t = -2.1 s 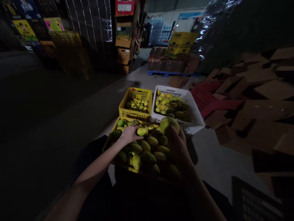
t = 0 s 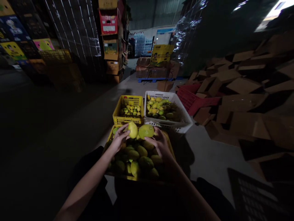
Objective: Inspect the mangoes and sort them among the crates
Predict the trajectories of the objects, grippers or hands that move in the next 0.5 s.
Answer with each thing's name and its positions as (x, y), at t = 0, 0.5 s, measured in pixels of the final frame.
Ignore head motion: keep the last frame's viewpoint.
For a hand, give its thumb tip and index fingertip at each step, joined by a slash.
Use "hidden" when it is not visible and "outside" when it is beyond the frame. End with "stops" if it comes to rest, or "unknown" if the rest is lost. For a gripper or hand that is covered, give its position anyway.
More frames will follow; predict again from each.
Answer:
small yellow-green mango: (132, 130) (130, 139)
large green mango: (146, 132) (142, 138)
left hand: (131, 131)/(130, 125) (131, 131)/(134, 131)
right hand: (144, 137)/(148, 129) (142, 139)/(141, 134)

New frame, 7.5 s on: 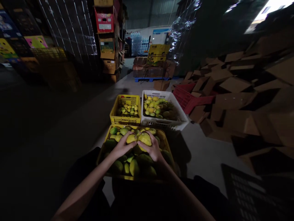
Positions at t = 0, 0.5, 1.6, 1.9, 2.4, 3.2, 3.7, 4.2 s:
small yellow mango: (132, 139) (130, 139) (129, 133) (127, 131) (127, 131) (128, 130) (128, 137) (121, 133)
large yellow mango: (145, 141) (142, 141) (141, 135) (141, 133) (141, 130) (139, 132) (139, 140) (144, 138)
left hand: (139, 141)/(135, 137) (128, 127)/(134, 133) (135, 137)/(129, 128) (132, 137)/(128, 126) (130, 136)/(128, 125) (128, 128)/(128, 126) (129, 130)/(130, 131) (119, 127)/(126, 129)
right hand: (137, 141)/(141, 134) (141, 130)/(139, 133) unknown

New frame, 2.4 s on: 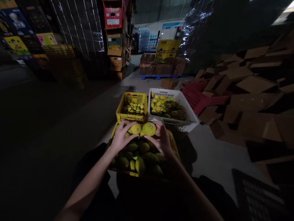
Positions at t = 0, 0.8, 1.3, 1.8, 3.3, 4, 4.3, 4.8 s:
small yellow mango: (135, 129) (136, 128) (135, 136) (128, 130) (131, 132) (131, 131) (132, 128) (134, 126)
large yellow mango: (149, 129) (147, 131) (147, 139) (152, 137) (147, 137) (146, 137) (148, 133) (147, 131)
left hand: (138, 134)/(136, 123) (135, 126)/(135, 124) (137, 129)/(137, 129) (127, 124)/(133, 127) (128, 128)/(134, 129) (127, 127)/(137, 132) (137, 133)/(130, 124) (137, 131)/(132, 122)
right hand: (144, 137)/(152, 124) (149, 128)/(148, 128) (148, 129)/(146, 130) (153, 129)/(152, 129) (147, 131)/(146, 132) (146, 130)/(145, 131) (142, 135)/(150, 128) (147, 134)/(151, 127)

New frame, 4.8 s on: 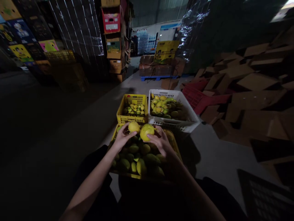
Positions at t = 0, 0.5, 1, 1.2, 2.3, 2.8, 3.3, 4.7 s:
small yellow mango: (134, 128) (131, 125) (123, 127) (124, 129) (136, 121) hidden hidden hidden
large yellow mango: (147, 133) (152, 131) (154, 135) (153, 137) (163, 142) (162, 123) (162, 106) hidden
left hand: (136, 132)/(131, 123) (127, 126)/(129, 120) (120, 122)/(128, 123) (121, 122)/(128, 123) (127, 127)/(127, 127) (129, 135)/(129, 133) (129, 133)/(129, 131) (130, 160)/(129, 157)
right hand: (147, 135)/(151, 128) (155, 127)/(151, 128) (156, 126)/(150, 129) (154, 129)/(151, 130) (164, 134)/(163, 134) unknown

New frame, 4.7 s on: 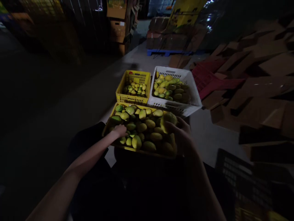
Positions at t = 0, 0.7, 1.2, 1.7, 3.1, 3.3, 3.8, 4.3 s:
large lumpy green-yellow mango: (169, 122) (167, 124) (161, 121) (156, 118) (160, 116) (158, 119) stops
oval light green mango: hidden (130, 126) (139, 110) (142, 112) (141, 112) (143, 117) (144, 119) (144, 114)
left hand: (127, 135)/(126, 133) (132, 130)/(129, 126) (140, 112)/(140, 109) (141, 112)/(142, 113) (143, 119)/(141, 106) (146, 124)/(147, 111) (147, 127)/(148, 112) (140, 114)/(140, 109)

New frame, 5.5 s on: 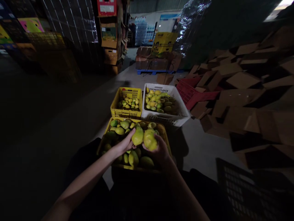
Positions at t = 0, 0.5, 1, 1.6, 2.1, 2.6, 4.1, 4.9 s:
large lumpy green-yellow mango: hidden (148, 136) (152, 131) (153, 131) (148, 136) (147, 138) (150, 134) (148, 131)
oval light green mango: (138, 136) (136, 132) (139, 132) (138, 129) (136, 132) (133, 133) (127, 128) (127, 124)
left hand: (137, 127)/(142, 137) (134, 124)/(139, 139) (142, 139)/(136, 126) (138, 134)/(135, 125) (134, 126)/(138, 129) (132, 124)/(135, 127) (124, 125)/(132, 126) (135, 129)/(129, 119)

